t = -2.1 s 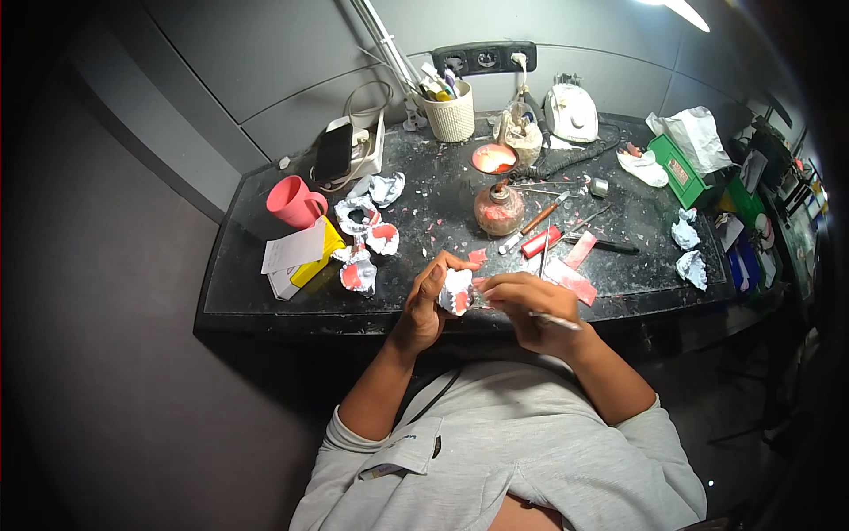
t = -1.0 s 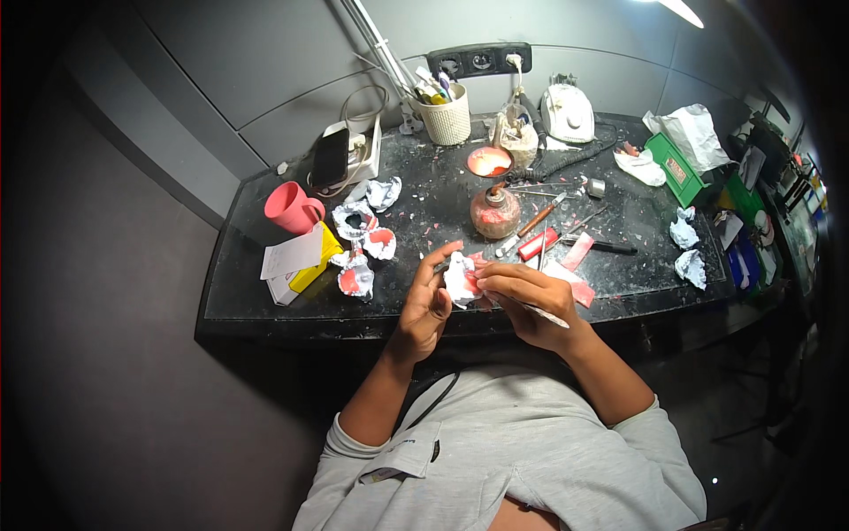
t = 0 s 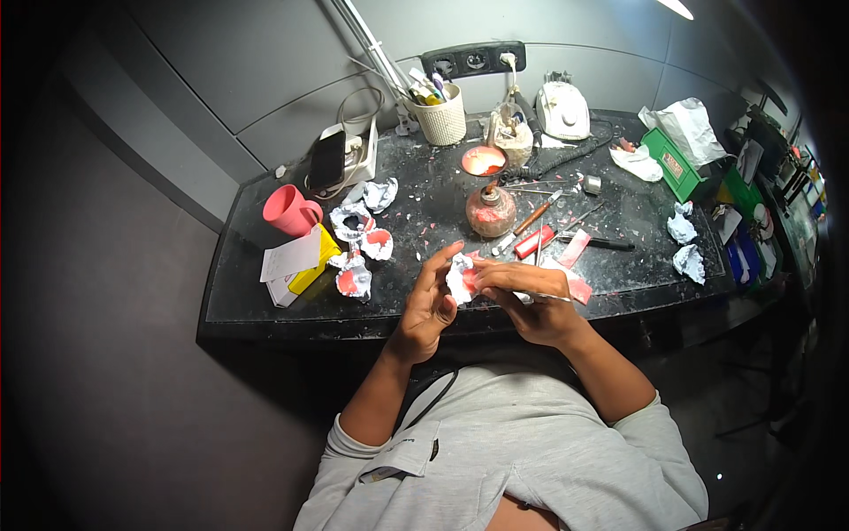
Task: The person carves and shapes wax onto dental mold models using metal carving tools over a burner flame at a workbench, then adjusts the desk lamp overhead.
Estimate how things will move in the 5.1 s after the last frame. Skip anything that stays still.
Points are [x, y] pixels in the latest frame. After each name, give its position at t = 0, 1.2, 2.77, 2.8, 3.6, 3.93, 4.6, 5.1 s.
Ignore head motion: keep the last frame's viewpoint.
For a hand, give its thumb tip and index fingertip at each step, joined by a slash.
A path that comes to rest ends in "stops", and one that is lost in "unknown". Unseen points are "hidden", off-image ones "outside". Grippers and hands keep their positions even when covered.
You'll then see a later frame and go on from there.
white dental model with pink wax: [462, 279] [450, 274] [442, 275] [443, 275] [453, 289] stops
metal wax carving knife: [527, 293] [578, 235] [555, 254] [558, 260] [525, 320] stops
left hand: [458, 294]/[454, 239] [429, 284]/[433, 230] [421, 270]/[430, 243] [421, 270]/[432, 245] [417, 277]/[451, 262] [417, 273]/[451, 261] stops
right hand: [488, 286]/[480, 277] [552, 241]/[547, 242] [527, 249]/[521, 248] [523, 253]/[518, 250] [491, 298]/[479, 284] stops

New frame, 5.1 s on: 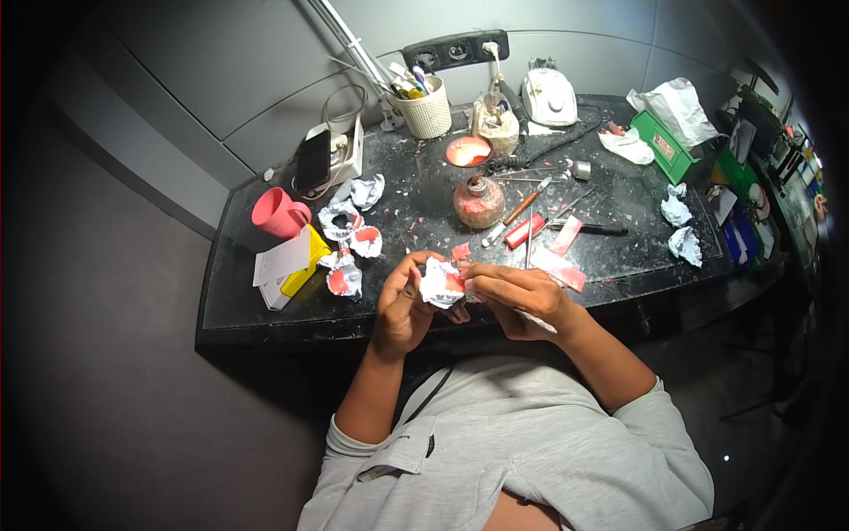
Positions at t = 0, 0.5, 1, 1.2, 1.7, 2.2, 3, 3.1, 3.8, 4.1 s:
metal wax carving knife: [520, 312] [519, 312] [521, 314] [518, 320] [516, 323] [512, 327] [515, 320] [515, 320] [516, 315] [519, 313]

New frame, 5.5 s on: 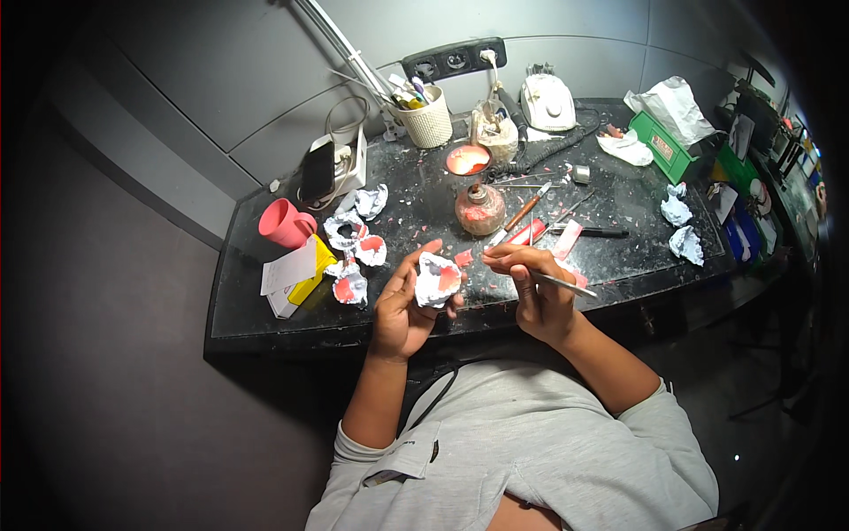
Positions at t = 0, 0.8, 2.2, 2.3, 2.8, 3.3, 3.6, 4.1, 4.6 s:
metal wax carving knife: [544, 276] [501, 306] [513, 293] [511, 296] [545, 247] [522, 282] [519, 297] [515, 298] [530, 266]
left hand: [404, 264]/[435, 240] [428, 275]/[455, 255] [415, 266]/[451, 252] [417, 265]/[453, 251] [417, 270]/[449, 244] [424, 272]/[443, 242] [422, 273]/[446, 246] [427, 277]/[444, 248] [438, 284]/[428, 247]
right hand: [515, 264]/[506, 255] [475, 291]/[461, 268] [475, 294]/[467, 279] [475, 293]/[466, 279] [521, 259]/[511, 256] [490, 279]/[485, 270] [478, 296]/[469, 282] [480, 298]/[472, 288] [491, 274]/[489, 267]

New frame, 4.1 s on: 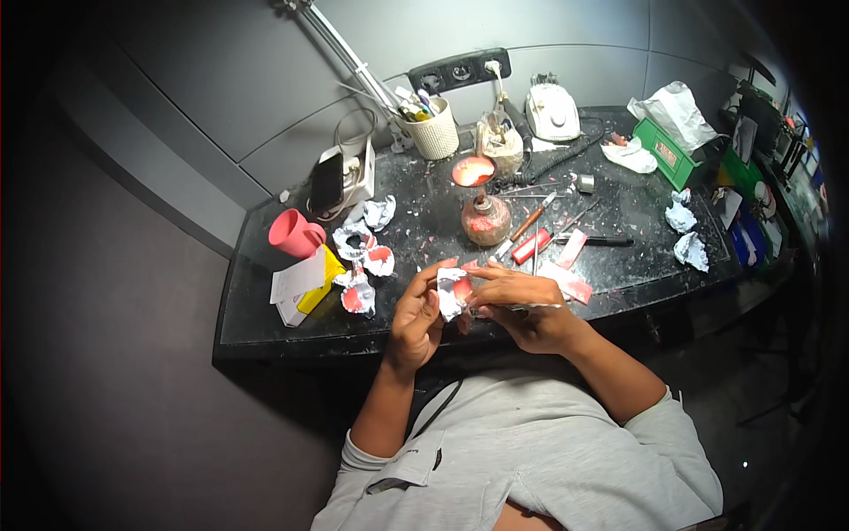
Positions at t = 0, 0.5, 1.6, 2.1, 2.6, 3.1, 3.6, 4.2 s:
metal wax carving knife: [520, 305] [535, 273] [513, 289] [514, 288] [521, 281] [524, 280] [524, 279] [527, 266]
left hand: [433, 285]/[451, 257] [444, 291]/[435, 255] [462, 301]/[443, 262] [459, 300]/[444, 263] [454, 299]/[447, 260] [448, 296]/[451, 260] [442, 292]/[447, 260] [451, 294]/[442, 262]
right hand: [486, 305]/[478, 296] [496, 281]/[495, 275] [481, 293]/[479, 281] [484, 291]/[480, 278] [488, 290]/[483, 280] [490, 289]/[483, 285] [492, 288]/[482, 287] [494, 274]/[485, 275]

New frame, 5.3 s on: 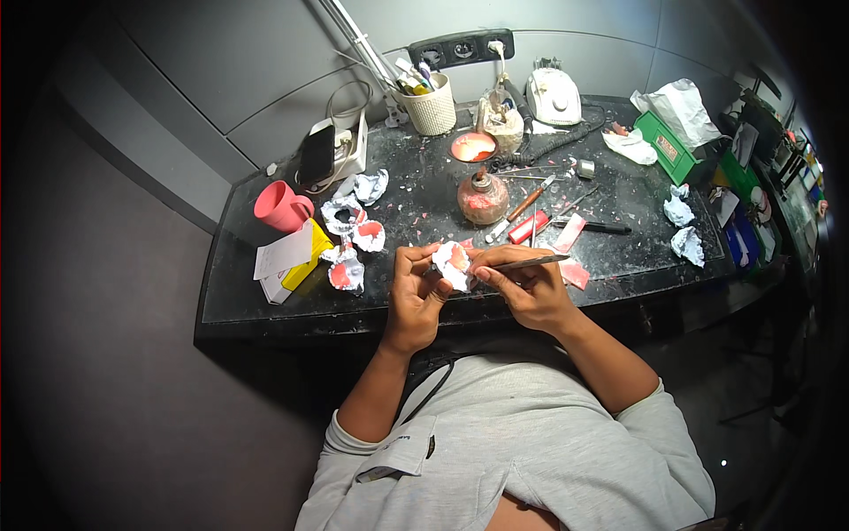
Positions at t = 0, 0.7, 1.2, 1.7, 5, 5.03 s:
metal wax carving knife: [517, 264] [529, 250] [524, 280] [511, 290] [519, 320] [516, 321]
left hand: [451, 280]/[434, 246] [443, 267]/[438, 233] [416, 253]/[447, 238] [419, 254]/[451, 241] [473, 302]/[461, 241] [472, 304]/[462, 242]
right hand: [481, 270]/[474, 263] [490, 256]/[483, 252] [481, 277]/[478, 270] [467, 290]/[459, 279] [479, 290]/[465, 270] [473, 298]/[462, 274]

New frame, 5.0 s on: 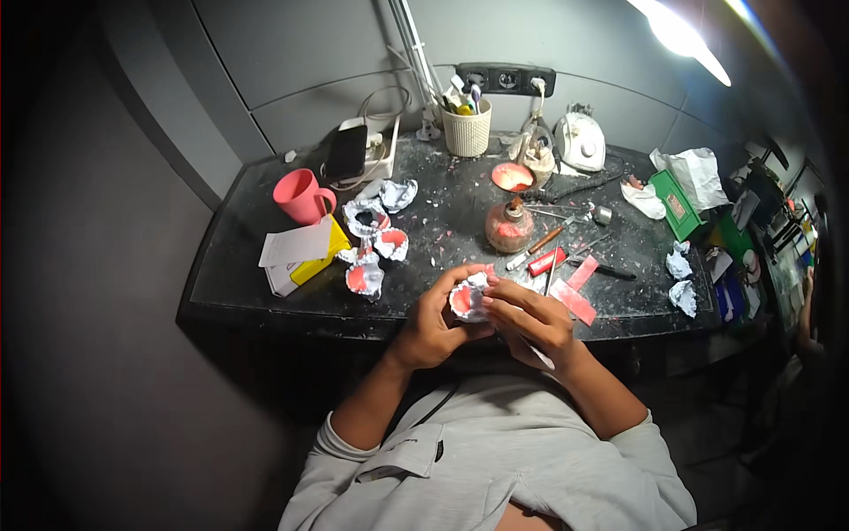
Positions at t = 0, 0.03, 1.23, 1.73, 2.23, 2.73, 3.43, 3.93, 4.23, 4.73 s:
metal wax carving knife: [532, 348] [530, 349] [532, 358] [533, 353] [534, 346] [534, 344] [534, 343] [545, 316] [548, 293] [539, 293]
left hand: [487, 326]/[484, 267] [485, 328]/[484, 268] [490, 334]/[488, 274] [488, 334]/[489, 276] [487, 340]/[491, 282] [483, 339]/[490, 285] [484, 336]/[491, 284] [491, 326]/[482, 265] [458, 296]/[475, 260] [451, 287]/[470, 256]
right hand: [497, 315]/[490, 295] [490, 322]/[487, 298] [486, 331]/[477, 309] [488, 329]/[479, 305] [491, 328]/[481, 308] [493, 330]/[482, 307] [495, 323]/[485, 303] [508, 296]/[499, 288] [510, 286]/[505, 275] [501, 290]/[489, 284]

